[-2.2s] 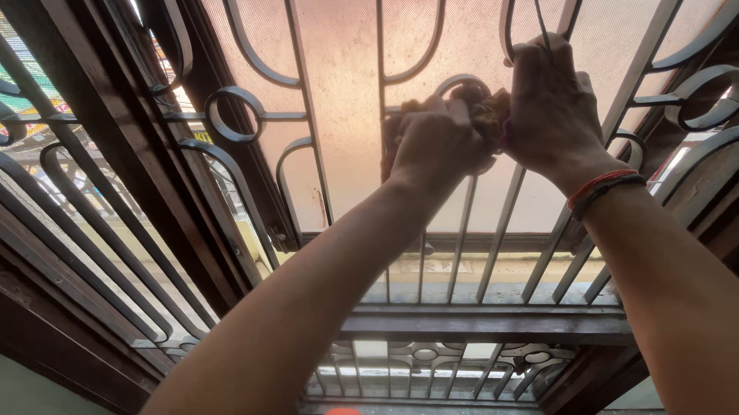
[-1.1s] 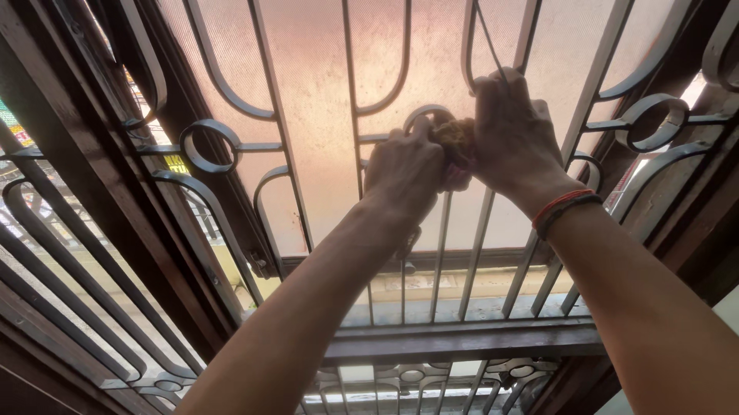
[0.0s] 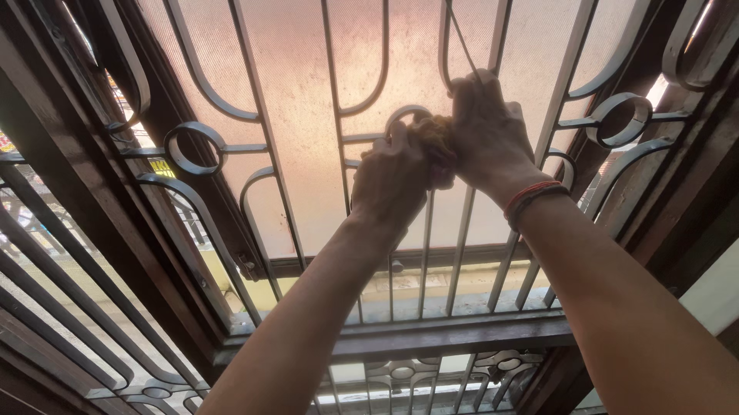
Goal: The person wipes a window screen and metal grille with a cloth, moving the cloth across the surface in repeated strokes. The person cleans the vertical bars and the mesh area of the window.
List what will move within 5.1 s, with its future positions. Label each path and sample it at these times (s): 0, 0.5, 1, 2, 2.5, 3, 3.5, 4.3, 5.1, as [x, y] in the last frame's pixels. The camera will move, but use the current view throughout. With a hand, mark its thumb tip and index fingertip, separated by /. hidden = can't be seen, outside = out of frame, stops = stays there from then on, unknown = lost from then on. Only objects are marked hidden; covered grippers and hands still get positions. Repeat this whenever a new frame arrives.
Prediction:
pink and yellow cloth: [434, 148] [430, 152] [430, 146] [438, 153] [442, 154] [430, 168] [433, 154] [452, 132] [431, 191]
thin black cable: [470, 60] [465, 55] [472, 50] [471, 48] [471, 49] [467, 49] [473, 47] [517, 49] [338, 74]
left hand: [444, 169]/[405, 137] [433, 175]/[408, 161] [433, 180]/[403, 158] [438, 196]/[411, 179] [427, 186]/[408, 171] [428, 191]/[406, 195] [440, 161]/[409, 143] [413, 135]/[398, 71] [352, 143]/[363, 81]
right hand: [440, 135]/[455, 90] [443, 138]/[452, 87] [443, 139]/[457, 86] [441, 132]/[455, 85] [435, 141]/[456, 85] [433, 142]/[456, 85] [436, 147]/[457, 81] [439, 140]/[442, 108] [423, 213]/[430, 186]

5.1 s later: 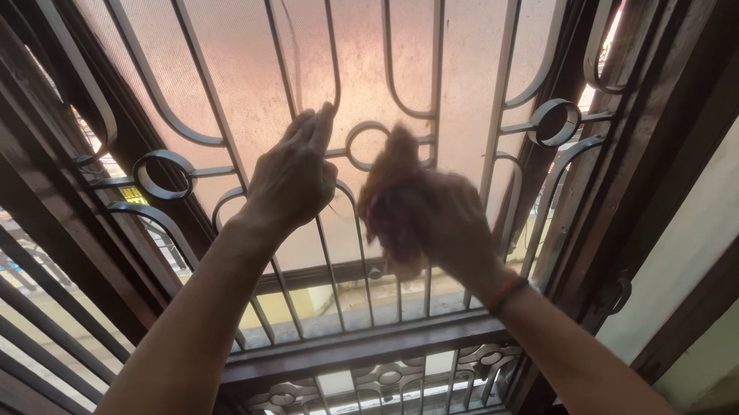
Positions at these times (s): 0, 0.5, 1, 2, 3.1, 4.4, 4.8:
pink and yellow cloth: [395, 202] [393, 271] [371, 184] [388, 161] [364, 160] [397, 157] [376, 104]
thin black cable: [299, 101] [256, 119] [247, 115] stops
left hand: [319, 162]/[324, 105] [246, 165]/[259, 135] [343, 162]/[329, 81] [354, 191]/[324, 100] [337, 161]/[325, 104] [345, 186]/[322, 104] [341, 181]/[323, 106]
right hand: [390, 222]/[393, 197] [392, 271]/[375, 247] [380, 197]/[363, 174] [392, 182]/[388, 159] [374, 189]/[360, 169] [383, 181]/[401, 148] [359, 146]/[379, 100]

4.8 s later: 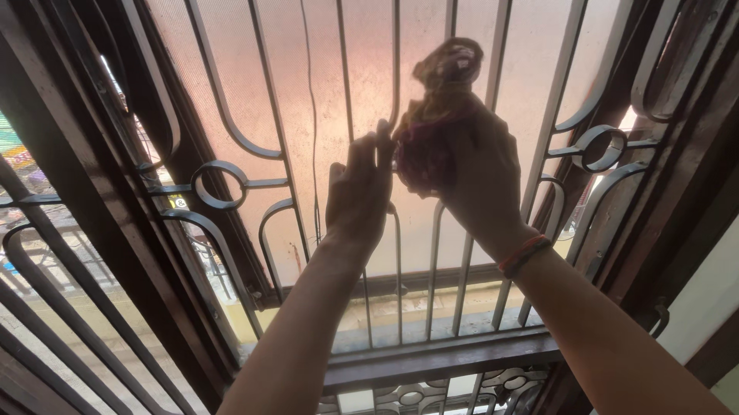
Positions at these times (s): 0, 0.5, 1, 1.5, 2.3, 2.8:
pink and yellow cloth: [436, 124] [485, 156] [427, 175] [476, 163] [440, 160] [421, 154]
left hand: [386, 197]/[379, 124] [386, 197]/[380, 124] [380, 180]/[379, 123] [377, 181]/[377, 125] [384, 189]/[382, 127] [288, 198]/[295, 161]
right hand: [417, 164]/[440, 121] [453, 167]/[476, 146] [398, 204]/[406, 186] [442, 173]/[487, 152] [401, 186]/[446, 148] [400, 165]/[433, 143]

